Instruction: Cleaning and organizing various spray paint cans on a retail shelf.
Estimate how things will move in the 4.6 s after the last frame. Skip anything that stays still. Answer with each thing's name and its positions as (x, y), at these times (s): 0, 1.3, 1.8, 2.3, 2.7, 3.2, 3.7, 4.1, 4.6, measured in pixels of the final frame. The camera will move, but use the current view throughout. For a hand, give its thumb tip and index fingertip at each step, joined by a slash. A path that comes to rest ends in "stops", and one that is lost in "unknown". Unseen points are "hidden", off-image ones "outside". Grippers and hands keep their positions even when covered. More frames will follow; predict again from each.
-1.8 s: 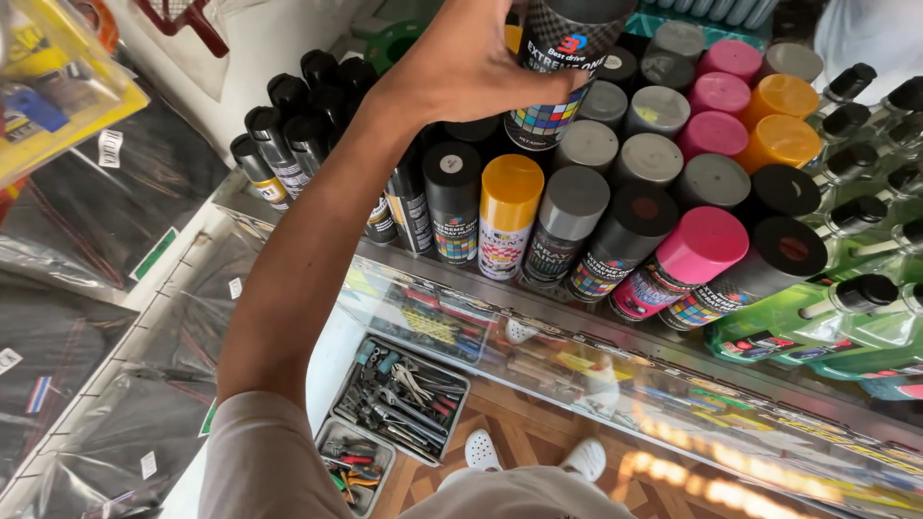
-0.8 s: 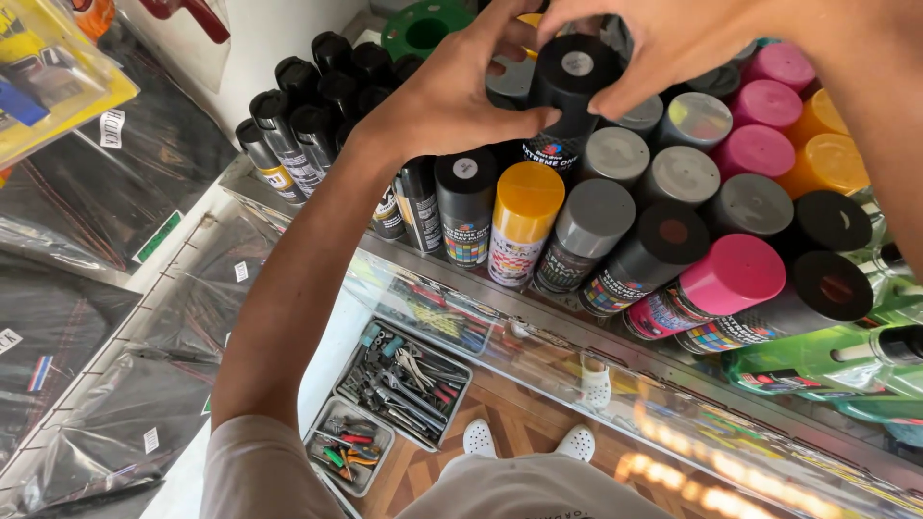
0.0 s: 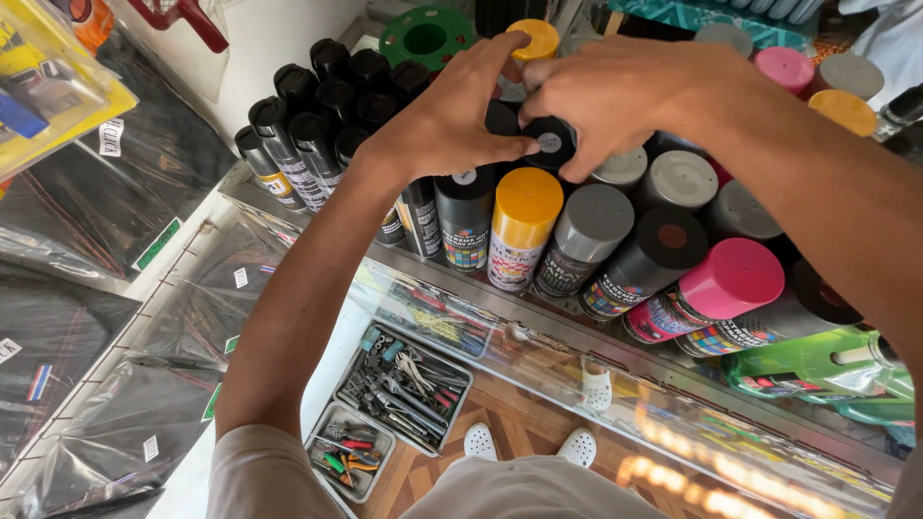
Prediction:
black spray can with red-brown cap dot: hidden (558, 94) (589, 45) (646, 334) (642, 513) outside outside outside outside
left hand: (524, 150)/(528, 40) (529, 142)/(539, 139) (614, 77)/outside (661, 433)/(671, 335) outside/(622, 453) outside outside outside outside
right hand: (581, 172)/(540, 124) (581, 127)/(557, 78) unknown

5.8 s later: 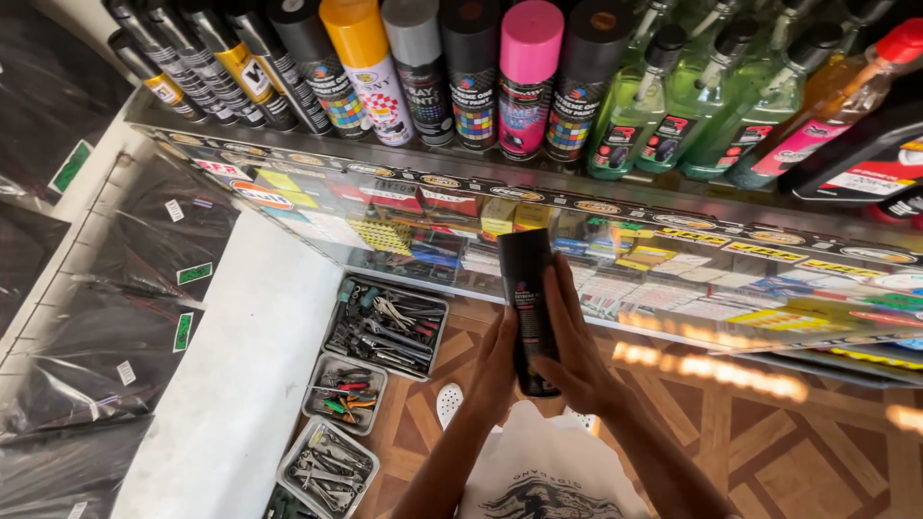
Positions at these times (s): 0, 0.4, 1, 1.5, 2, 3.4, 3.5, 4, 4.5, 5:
black spray can with red-brown cap dot: (531, 310) (509, 304) (529, 311) (527, 310) (513, 307) (537, 317) (527, 309) (539, 311) (538, 307) (503, 289)
dark wiping cloth: hidden (540, 362) (547, 365) (552, 367) (527, 393) hidden hidden hidden hidden (564, 353)
left hand: (506, 312)/(540, 304) (505, 312)/(516, 295) (523, 322)/(535, 305) (498, 312)/(531, 303) (484, 312)/(515, 298) (527, 331)/(543, 312) (513, 320)/(535, 298) (534, 311)/(539, 293) (520, 312)/(541, 299) (523, 302)/(526, 280)
right hand: (535, 359)/(546, 273) (535, 406)/(541, 325) (542, 385)/(557, 303) (538, 405)/(557, 325) (518, 433)/(526, 354) (540, 352)/(550, 278) (523, 367)/(530, 295) (531, 350)/(552, 273) (548, 359)/(559, 283) (565, 395)/(534, 330)

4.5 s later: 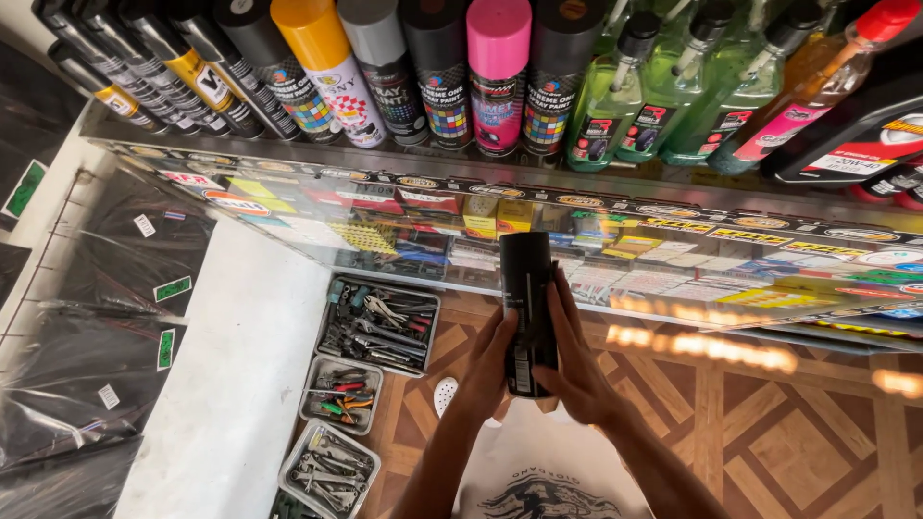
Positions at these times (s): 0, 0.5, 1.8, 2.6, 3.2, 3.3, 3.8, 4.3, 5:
black spray can with red-brown cap dot: (528, 313) (491, 295) (488, 307) (526, 326) (507, 336) (507, 339) (505, 353) (505, 325) (599, 300)
dark wiping cloth: hidden (556, 359) (558, 374) (543, 327) (531, 289) (535, 297) (594, 322) (555, 348) (639, 272)
left hand: (510, 317)/(532, 302) (512, 308)/(515, 283) (519, 335)/(506, 297) (555, 377)/(528, 338) (518, 391)/(500, 342) (517, 381)/(496, 333) (527, 389)/(511, 351) (536, 352)/(520, 315) (626, 345)/(581, 295)
right hand: (539, 369)/(548, 288) (558, 403)/(525, 335) (564, 386)/(548, 361) (508, 419)/(532, 317) (543, 317)/(522, 282) (526, 334)/(537, 277) (609, 340)/(582, 306) (561, 351)/(533, 351) (630, 340)/(628, 271)

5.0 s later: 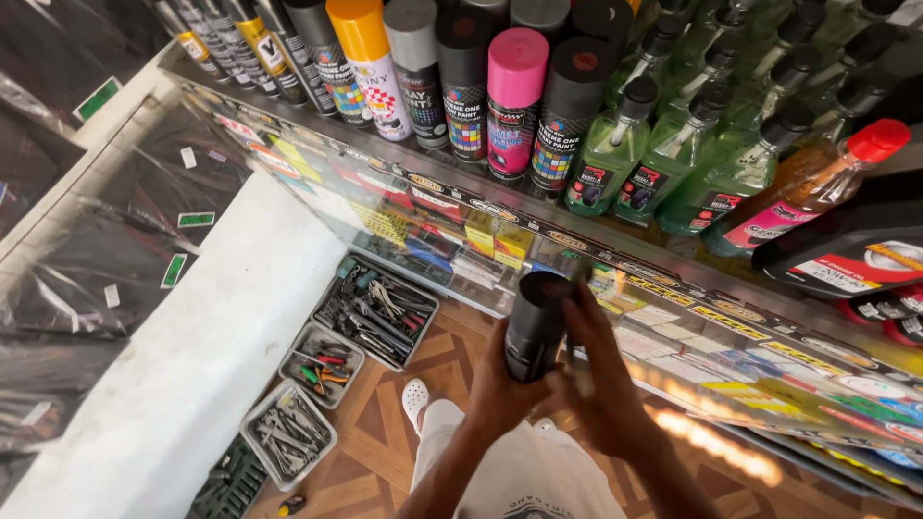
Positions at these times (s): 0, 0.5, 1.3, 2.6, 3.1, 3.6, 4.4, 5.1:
black spray can with red-brown cap dot: (537, 329) (523, 355) (438, 112) outside outside outside outside outside
dark wiping cloth: (575, 310) (567, 366) (483, 111) hidden hidden hidden hidden hidden
left hand: (554, 379)/(526, 321) (554, 412)/(524, 328) (479, 206)/(417, 124) outside outside outside outside outside
right hand: (552, 373)/(563, 306) (579, 405)/(566, 363) (422, 161)/(443, 36) unknown

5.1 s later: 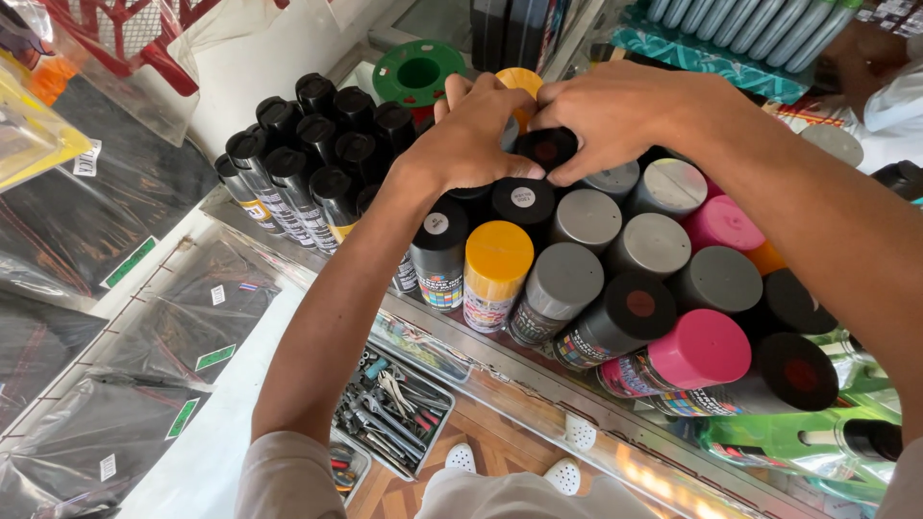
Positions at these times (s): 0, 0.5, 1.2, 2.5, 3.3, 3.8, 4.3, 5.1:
black spray can with gray cap: hidden hidden (565, 101) (600, 307) outside outside outside outside
dark wiping cloth: hidden hidden hidden (776, 234) outside outside outside outside
left hand: (528, 174)/(527, 129) (518, 161)/(536, 114) (502, 144)/(546, 138) (617, 362)/(606, 198) outside/(566, 508) outside outside/(532, 495) outside/(574, 513)
right hand: (560, 179)/(539, 134) (570, 183)/(536, 133) (585, 138)/(563, 76) (680, 318)/(677, 172) outside outside outside outside

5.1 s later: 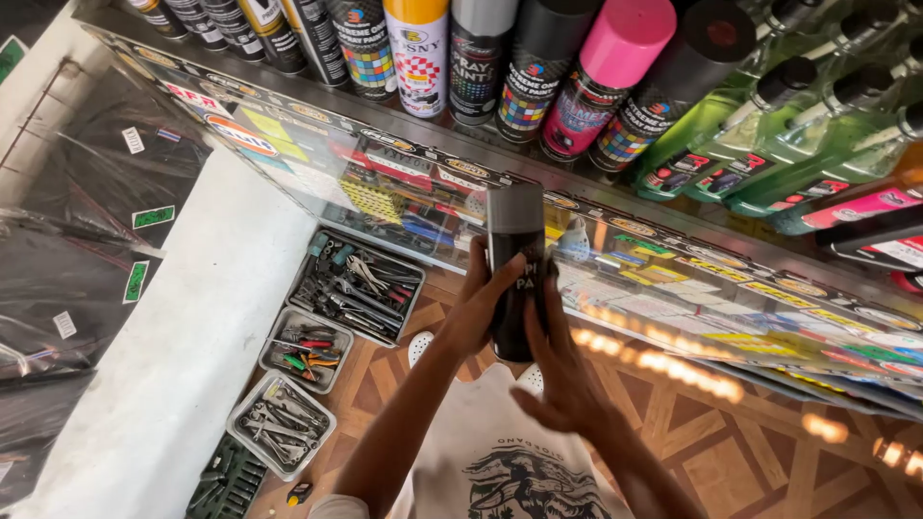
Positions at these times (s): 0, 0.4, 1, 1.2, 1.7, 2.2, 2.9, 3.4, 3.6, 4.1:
black spray can with gray cap: (516, 271) (520, 276) (528, 273) (543, 268) (560, 274) (563, 276) (558, 272) (567, 276) (538, 259) (545, 261)
dark wiping cloth: (549, 288) (537, 326) hidden hidden hidden hidden hidden hidden (547, 322) hidden
left hand: (516, 262)/(509, 242) (503, 253)/(526, 246) (521, 261)/(530, 249) (546, 240)/(539, 235) (566, 248)/(560, 239) (560, 273)/(564, 243) (534, 276)/(541, 246) (557, 264)/(555, 252) (544, 254)/(541, 235) (554, 244)/(536, 227)
right hand: (511, 384)/(530, 305) (509, 414)/(526, 334) (527, 378)/(547, 298) (516, 328)/(557, 239) (539, 326)/(582, 237) (550, 333)/(584, 252) (538, 345)/(574, 254) (544, 328)/(590, 238) (514, 407)/(538, 327) (515, 376)/(551, 290)

